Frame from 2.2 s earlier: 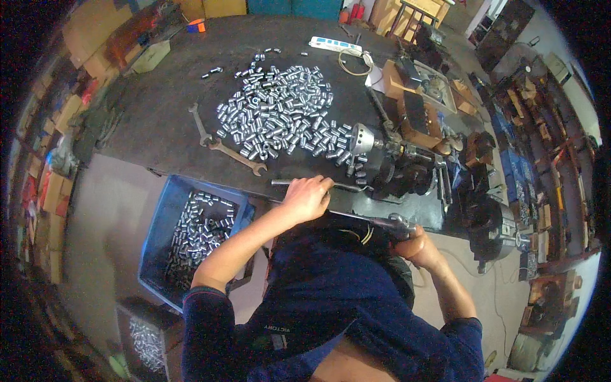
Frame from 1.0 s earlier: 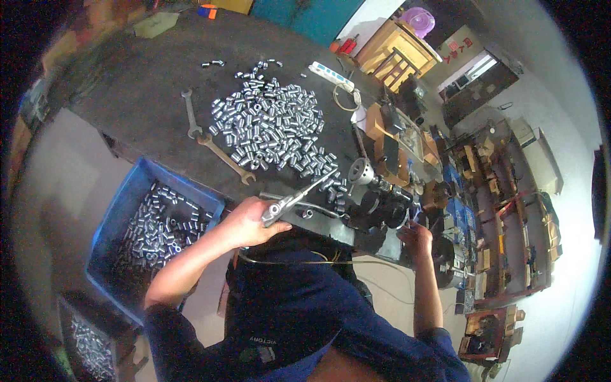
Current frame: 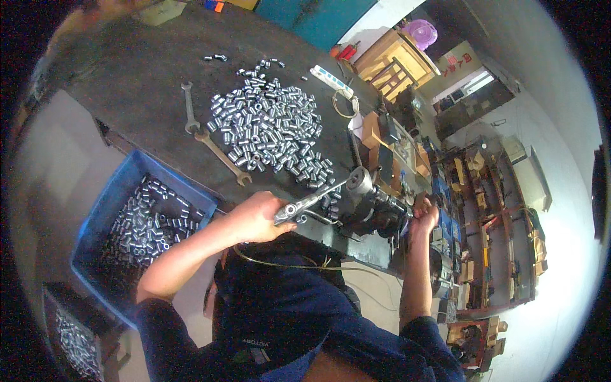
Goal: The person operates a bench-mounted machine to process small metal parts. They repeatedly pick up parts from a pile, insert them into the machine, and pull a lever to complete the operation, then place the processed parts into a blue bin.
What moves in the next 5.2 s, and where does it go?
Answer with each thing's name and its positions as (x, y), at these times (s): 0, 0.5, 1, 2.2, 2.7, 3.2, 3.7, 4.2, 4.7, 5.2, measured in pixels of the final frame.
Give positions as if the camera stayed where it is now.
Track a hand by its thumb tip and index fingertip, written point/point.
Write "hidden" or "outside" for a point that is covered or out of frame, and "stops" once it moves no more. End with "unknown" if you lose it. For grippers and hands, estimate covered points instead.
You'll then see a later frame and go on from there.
silver air blow gun: (291, 210) (298, 210) (264, 184) (285, 247) (295, 247) stops
metal machine crank lever: (416, 207) (409, 220) hidden (401, 234) (401, 234) (402, 236) (404, 230) (409, 228) (401, 213) (446, 226)
small cylindrical metal part: (302, 219) (302, 219) (302, 219) (308, 220) (302, 203) (347, 179) stops
left hand: (294, 227)/(287, 217) (301, 229)/(290, 218) (297, 195)/(293, 188) (300, 225)/(297, 210) (309, 213)/(309, 209) (344, 176)/(345, 173) (346, 178)/(347, 176) (348, 178)/(351, 173) (345, 178)/(346, 174) (349, 172)/(341, 183)
right hand: (431, 205)/(424, 201) (409, 213)/(405, 210) (400, 249)/(396, 225) (301, 265)/(294, 253) (336, 278)/(326, 263) (411, 254)/(407, 251) (415, 240)/(411, 238) (422, 235)/(418, 235) (400, 207)/(396, 207) (462, 238)/(460, 237)

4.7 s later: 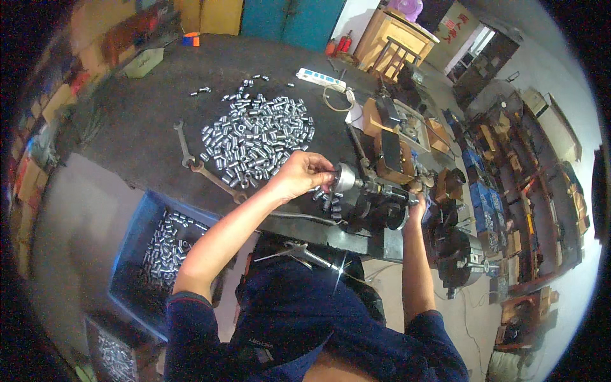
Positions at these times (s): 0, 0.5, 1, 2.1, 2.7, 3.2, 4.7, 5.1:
metal machine crank lever: (415, 199) (435, 212) (435, 212) (418, 193) (417, 216) (413, 195) (406, 212) (411, 209)
left hand: (331, 177)/(333, 172) (335, 170)/(331, 183) (332, 170)/(327, 184) (337, 168)/(329, 176) (333, 166)/(326, 187) (332, 164)/(323, 184) (289, 193)/(291, 186) (295, 185)/(295, 180)
right hand: (415, 192)/(412, 192) (470, 220)/(468, 219) (467, 332)/(473, 322) (434, 180)/(425, 174) (446, 214)/(441, 209) (422, 182)/(416, 182) (410, 214)/(405, 211) (411, 213)/(406, 212)

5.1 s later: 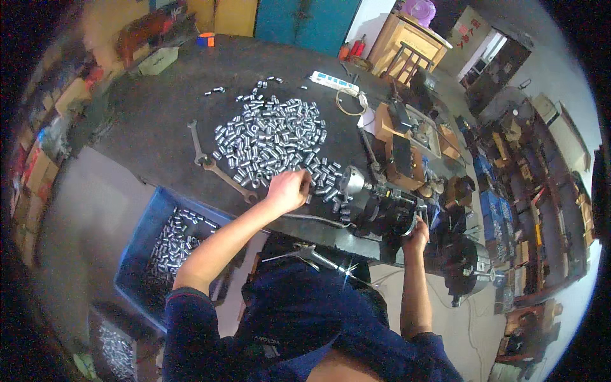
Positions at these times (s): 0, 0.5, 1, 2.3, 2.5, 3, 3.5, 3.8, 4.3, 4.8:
metal machine crank lever: (419, 214) (421, 216) (422, 216) (464, 228) (464, 228) (426, 218) (422, 204) (421, 217) (421, 205) (422, 221)
small cylindrical metal part: hidden (331, 198) (340, 177) (329, 181) (333, 177) (342, 176) (343, 177) (345, 178) (343, 177) (338, 177)
left hand: (305, 185)/(305, 180) (323, 206)/(323, 201) (335, 176)/(337, 173) (331, 173)/(323, 193) (334, 177)/(333, 177) (343, 168)/(331, 189) (343, 167)/(332, 180) (345, 168)/(335, 178) (345, 168)/(332, 179) (340, 166)/(331, 188)
right hand: (419, 217)/(415, 217) (420, 217)/(416, 216) (420, 218)/(417, 217) (382, 362)/(396, 362) (424, 297)/(444, 273) (459, 214)/(454, 198) (434, 193)/(427, 183) (426, 225)/(419, 223) (422, 194)/(417, 191) (438, 230)/(430, 228)

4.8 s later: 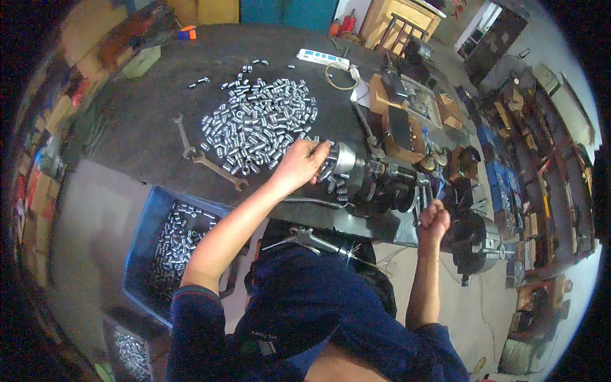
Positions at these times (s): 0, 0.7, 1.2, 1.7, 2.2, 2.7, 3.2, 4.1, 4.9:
metal machine crank lever: (424, 197) (426, 197) (418, 191) (422, 190) (425, 195) (423, 182) (424, 194) stops
small cylindrical metal part: (328, 156) (195, 235) hidden hidden hidden hidden hidden hidden hidden
small cylindrical metal part: hidden hidden (293, 159) (327, 154) (336, 156) (334, 156) (332, 155) (324, 152) hidden
left hand: (329, 143)/(322, 168) (190, 232)/(185, 237) (288, 167)/(291, 160) (323, 157)/(326, 149) (334, 161)/(336, 153) (334, 146)/(322, 160) (332, 146)/(323, 157) (323, 142)/(315, 164) (274, 165)/(268, 164)
right hand: (443, 205)/(434, 204) (453, 207)/(445, 205) (425, 194)/(420, 194) (426, 196)/(421, 196) (450, 198)/(442, 200) (423, 173)/(418, 171) (440, 200)/(433, 198) (424, 188)/(419, 188) (426, 197)/(421, 196)

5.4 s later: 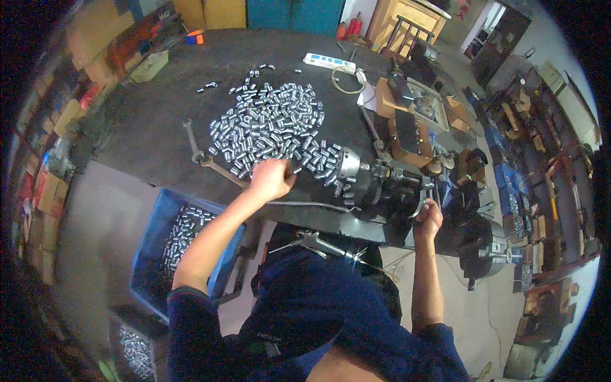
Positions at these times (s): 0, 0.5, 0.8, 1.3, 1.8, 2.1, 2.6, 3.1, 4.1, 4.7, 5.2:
metal machine crank lever: (426, 196) (429, 197) (431, 200) (427, 186) (435, 196) (429, 195) (432, 198) (426, 203) (426, 203) (426, 203) (436, 183)
small cylindrical metal part: (296, 171) (339, 160) (341, 162) (337, 161) (337, 160) (340, 160) (332, 160) (222, 209) hidden hidden hidden
small cylindrical metal part: hidden hidden hidden hidden hidden hidden hidden hidden hidden (299, 162) (342, 159)
left hand: (294, 176)/(288, 174) (337, 161)/(339, 155) (338, 163)/(341, 158) (336, 152)/(328, 167) (337, 156)/(331, 161) (340, 151)/(332, 164) (330, 152)/(324, 170) (218, 201)/(219, 216) (233, 199)/(229, 200) (295, 173)/(295, 166) (340, 157)/(342, 156)
right hand: (430, 203)/(427, 201) (435, 203)/(429, 203) (457, 203)/(448, 203) (430, 180)/(425, 181) (467, 193)/(456, 192) (433, 200)/(428, 203) (462, 204)/(453, 204) (498, 164)/(490, 157) (437, 338)/(428, 326) (504, 297)/(512, 280) (458, 180)/(447, 165)

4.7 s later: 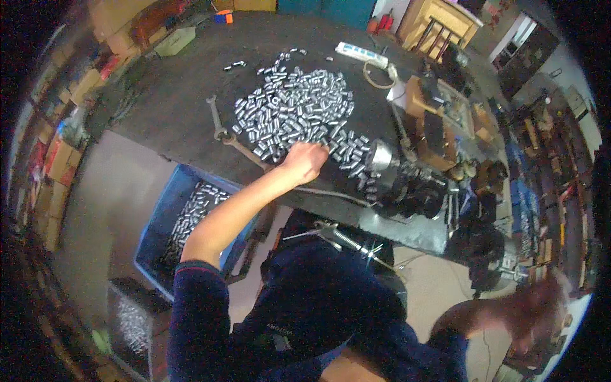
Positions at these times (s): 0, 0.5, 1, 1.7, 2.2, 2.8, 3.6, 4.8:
metal machine crank lever: (451, 210) (458, 191) (454, 197) (451, 206) (453, 189) (454, 186) (457, 193) (446, 200)
small cylindrical metal part: (326, 150) (373, 153) (375, 153) (375, 154) (373, 154) (372, 152) (271, 177) hidden
left hand: (320, 161)/(320, 154) (372, 150)/(372, 150) (373, 151)/(373, 157) (374, 152)/(375, 153) (370, 146)/(366, 157) (372, 143)/(360, 157) (270, 166)/(265, 185) (305, 168)/(296, 165)
right hand: (512, 314)/(523, 298) (479, 190)/(471, 174) (454, 195)/(447, 184) (461, 216)/(455, 212) (460, 172)/(454, 170) (465, 165)/(459, 165) (484, 182)/(479, 179) (449, 203)/(446, 200)

